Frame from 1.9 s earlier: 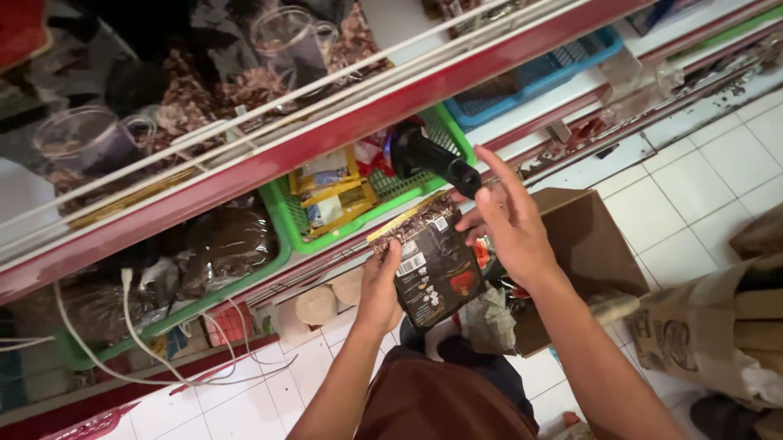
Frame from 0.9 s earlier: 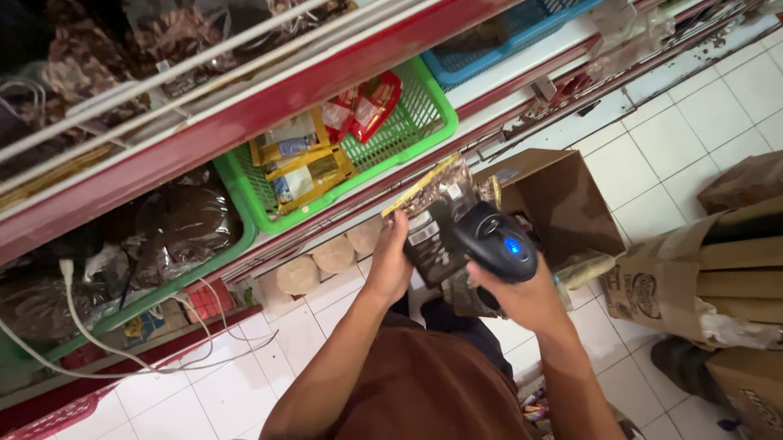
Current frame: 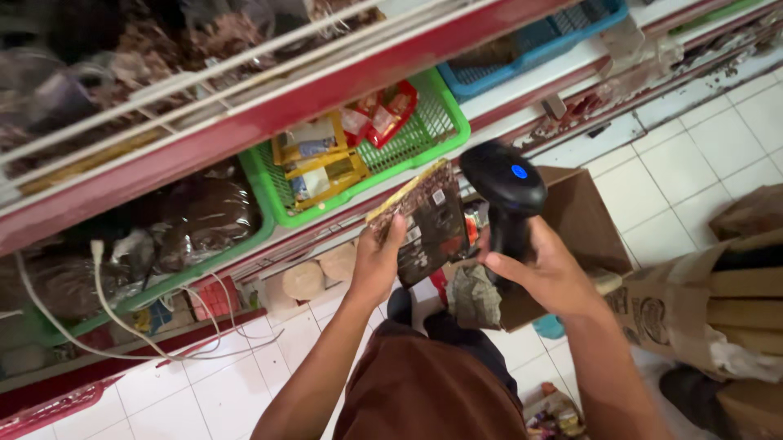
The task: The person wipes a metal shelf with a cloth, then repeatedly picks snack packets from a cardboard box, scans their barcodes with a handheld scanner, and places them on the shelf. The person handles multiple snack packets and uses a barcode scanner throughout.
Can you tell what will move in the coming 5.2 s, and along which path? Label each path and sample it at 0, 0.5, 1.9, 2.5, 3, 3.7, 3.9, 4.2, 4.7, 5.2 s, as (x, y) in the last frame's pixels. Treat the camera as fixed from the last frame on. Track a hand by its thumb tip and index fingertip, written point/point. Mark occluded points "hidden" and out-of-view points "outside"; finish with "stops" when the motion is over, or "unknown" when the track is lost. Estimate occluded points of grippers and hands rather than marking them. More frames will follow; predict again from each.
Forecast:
black handheld barcode scanner: (507, 196) (424, 116) (480, 128) stops
black Mayor coffee packet: (423, 224) (398, 230) (476, 273) (320, 141) outside outside outside outside hidden hidden
left hand: (399, 219)/(411, 209) (377, 235)/(379, 217) (452, 333)/(443, 311) (323, 266)/(240, 202) (211, 143)/(174, 113) (248, 82)/(196, 32) (252, 89)/(208, 53) (270, 89)/(206, 24) (532, 268)/(535, 263) (479, 261)/(478, 232)
right hand: (490, 255)/(492, 225) (437, 135)/(452, 110) (508, 221)/(494, 209) (387, 221)/(389, 193) (336, 93)/(378, 28) (334, 4)/(363, 7) (317, 26)/(330, 1) (314, 37)/outside (580, 244)/(556, 254) (491, 296)/(503, 279)

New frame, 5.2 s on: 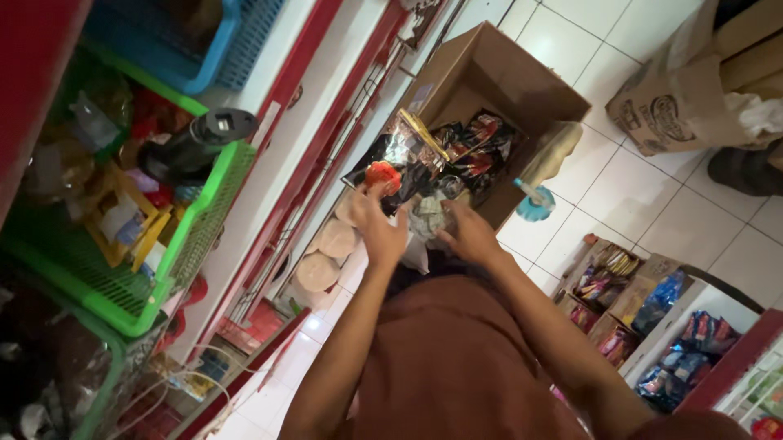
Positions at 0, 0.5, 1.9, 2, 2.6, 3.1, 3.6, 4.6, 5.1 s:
black Mayor coffee packet: (395, 166) (395, 170) (371, 189) (372, 189) (390, 194) (414, 204) (374, 199) (385, 223) (367, 235)
grey checked cloth: (429, 218) (451, 202) (427, 190) (435, 187) (393, 187) (433, 198) (410, 237) (371, 214) (428, 229)
left hand: (403, 213)/(382, 187) (382, 197)/(349, 189) (340, 214)/(341, 205) (336, 214)/(339, 205) (362, 210)/(376, 197) (385, 230)/(393, 216) (397, 246)/(360, 207) (332, 237)/(376, 218) (334, 246)/(356, 233)
right hand: (443, 232)/(447, 208) (467, 191)/(468, 180) (438, 177)/(436, 177) (447, 174)/(444, 173) (411, 210)/(400, 178) (430, 240)/(429, 187) (411, 256)/(410, 224) (384, 250)/(372, 206) (430, 241)/(428, 217)

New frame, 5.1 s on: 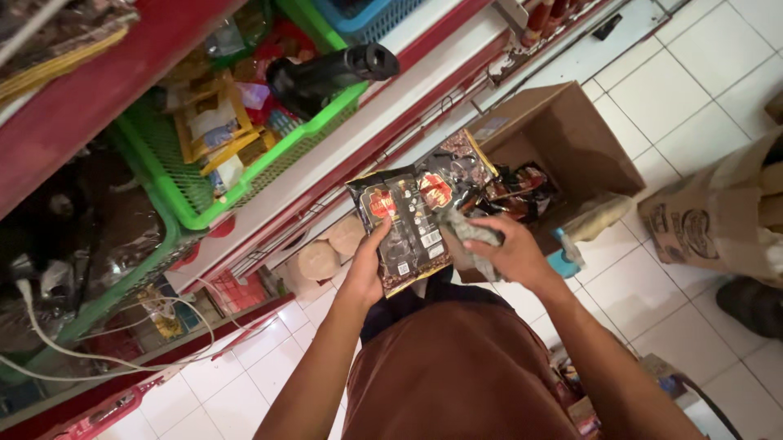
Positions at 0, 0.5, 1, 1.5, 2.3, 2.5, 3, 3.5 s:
black handheld barcode scanner: (328, 77) (328, 77) (327, 68) (329, 55) (425, 176) (418, 180) (309, 90) (279, 83)
black Mayor coffee packet: (401, 229) (430, 227) (310, 190) (277, 180) (248, 163) (241, 167) (240, 198) (266, 174)
grey checked cloth: (472, 237) (461, 245) (450, 252) stops
left hand: (387, 218)/(407, 216) (421, 243)/(414, 221) (315, 231)/(306, 201) (301, 219)/(280, 188) (296, 195)/(281, 183) (289, 198)/(275, 186) (277, 224)/(266, 212) (311, 210)/(312, 199)
right hand: (471, 249)/(474, 226) (478, 226)/(480, 214) (366, 86)/(368, 34) (387, 66)/(399, 61) (409, 213)/(407, 170) (403, 219)/(398, 175) (337, 135)/(310, 64) (290, 163)/(285, 118)

